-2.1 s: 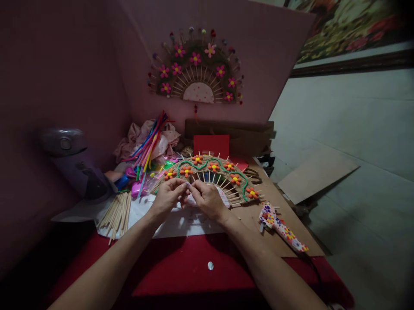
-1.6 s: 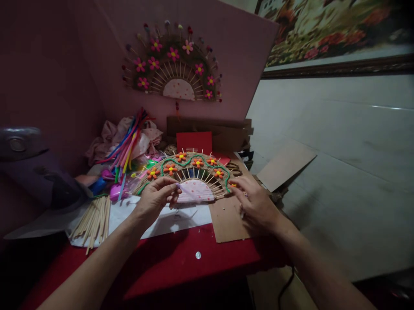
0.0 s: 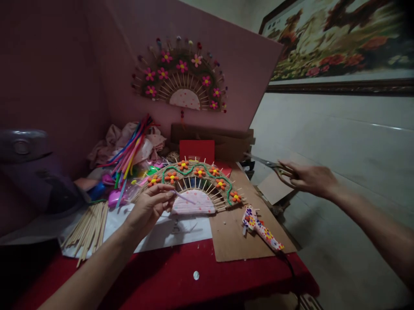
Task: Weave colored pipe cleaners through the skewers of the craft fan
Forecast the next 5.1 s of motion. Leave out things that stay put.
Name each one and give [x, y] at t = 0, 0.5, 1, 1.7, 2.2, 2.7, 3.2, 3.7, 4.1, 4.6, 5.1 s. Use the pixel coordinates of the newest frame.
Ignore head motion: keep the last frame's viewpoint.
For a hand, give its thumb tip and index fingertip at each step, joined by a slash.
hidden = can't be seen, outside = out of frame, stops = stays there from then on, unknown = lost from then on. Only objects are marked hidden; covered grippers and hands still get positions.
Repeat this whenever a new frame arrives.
lavender pipe cleaner: [184, 197] [183, 201] [181, 197] [185, 204] [187, 204] [189, 203] [187, 207] [187, 206] [162, 185] [172, 195] [180, 204]
gold-handled scissors: [275, 167] [228, 243] [207, 241] [203, 233] [202, 234] [203, 231] [201, 233] [200, 232] [194, 239] [177, 232] [177, 232]
left hand: [175, 193]/[173, 189] [176, 195]/[175, 192] [175, 192]/[173, 192] [185, 203]/[183, 201] [188, 204]/[187, 203] [189, 204]/[187, 203] [187, 208]/[186, 205] [185, 205]/[184, 203] [161, 186]/[160, 181] [173, 196]/[173, 192] [179, 203]/[177, 201]
right hand: [286, 178]/[279, 165] [231, 275]/[232, 252] [204, 258]/[203, 245] [201, 244]/[193, 238] [198, 249]/[190, 237] [197, 244]/[193, 235] [200, 244]/[193, 237] [194, 245]/[193, 238] [204, 248]/[198, 235] [187, 224]/[183, 225] [188, 206]/[179, 203]

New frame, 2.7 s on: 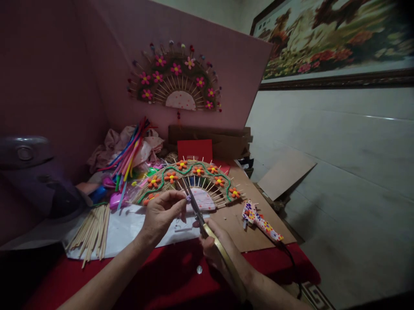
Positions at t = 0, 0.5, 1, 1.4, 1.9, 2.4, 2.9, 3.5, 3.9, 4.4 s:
lavender pipe cleaner: [189, 199] [187, 203] [187, 203] [162, 183] [172, 193] [180, 201] [184, 200] [185, 201] stops
gold-handled scissors: [204, 226] [202, 227] [200, 227] [195, 235] [179, 229] stops
left hand: [189, 200]/[187, 200] [186, 204]/[185, 201] [185, 202]/[184, 200] [161, 184]/[159, 180] [173, 193]/[173, 190] [179, 199]/[177, 198] [184, 204]/[181, 199] [184, 203]/[187, 202] [183, 203]/[189, 200] [187, 203]/[187, 198]
right hand: [198, 237]/[194, 230] [200, 236]/[194, 232] [194, 238]/[194, 233] [205, 243]/[199, 231] [188, 220]/[184, 221] [188, 202]/[179, 200] [189, 201]/[185, 203] [191, 207]/[184, 205] [189, 204]/[185, 203] [193, 206]/[184, 201]

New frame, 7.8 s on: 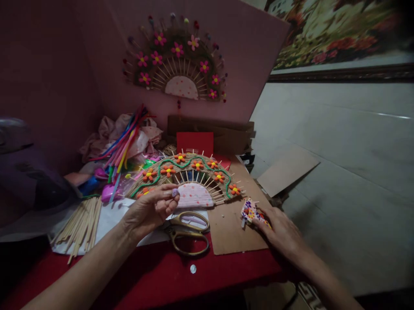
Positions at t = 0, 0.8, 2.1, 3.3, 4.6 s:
lavender pipe cleaner: [175, 193] [178, 194] [184, 205] stops
floral hot glue gun: [256, 217] [258, 213] [210, 217] [212, 218] [212, 222]
left hand: [172, 196]/[173, 186] [176, 196]/[178, 191] [184, 203]/[188, 201] stops
right hand: [256, 217]/[257, 210] [255, 224]/[255, 209] [208, 226]/[211, 249] [208, 225]/[205, 242] [208, 231]/[199, 224]

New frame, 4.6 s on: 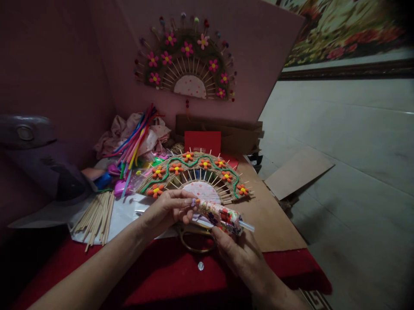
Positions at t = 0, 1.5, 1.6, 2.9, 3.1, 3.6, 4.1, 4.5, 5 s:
lavender pipe cleaner: [193, 202] [195, 203] [194, 204] [136, 160] [139, 156] [146, 159] [146, 163] stops
floral hot glue gun: [221, 219] [226, 218] [232, 212] [261, 224] stops
left hand: [194, 202]/[197, 200] [194, 202]/[194, 203] [194, 202]/[193, 203] [138, 161]/[136, 160] [140, 157]/[139, 156] [149, 159]/[146, 158] [150, 163]/[147, 162] stops
right hand: [217, 228]/[207, 220] [218, 227]/[217, 244] [225, 222]/[228, 246] [180, 188]/[181, 190] [176, 182]/[178, 184] [173, 187]/[175, 190] stops

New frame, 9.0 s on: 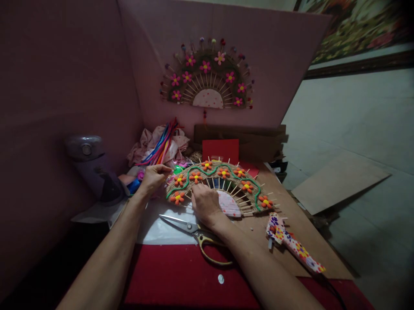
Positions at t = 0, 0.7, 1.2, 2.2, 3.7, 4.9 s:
left hand: [174, 174]/[173, 171] [167, 171]/[170, 168] [168, 174]/[173, 171] [168, 176]/[173, 172] [170, 175]/[173, 172] [158, 162]/[156, 153]

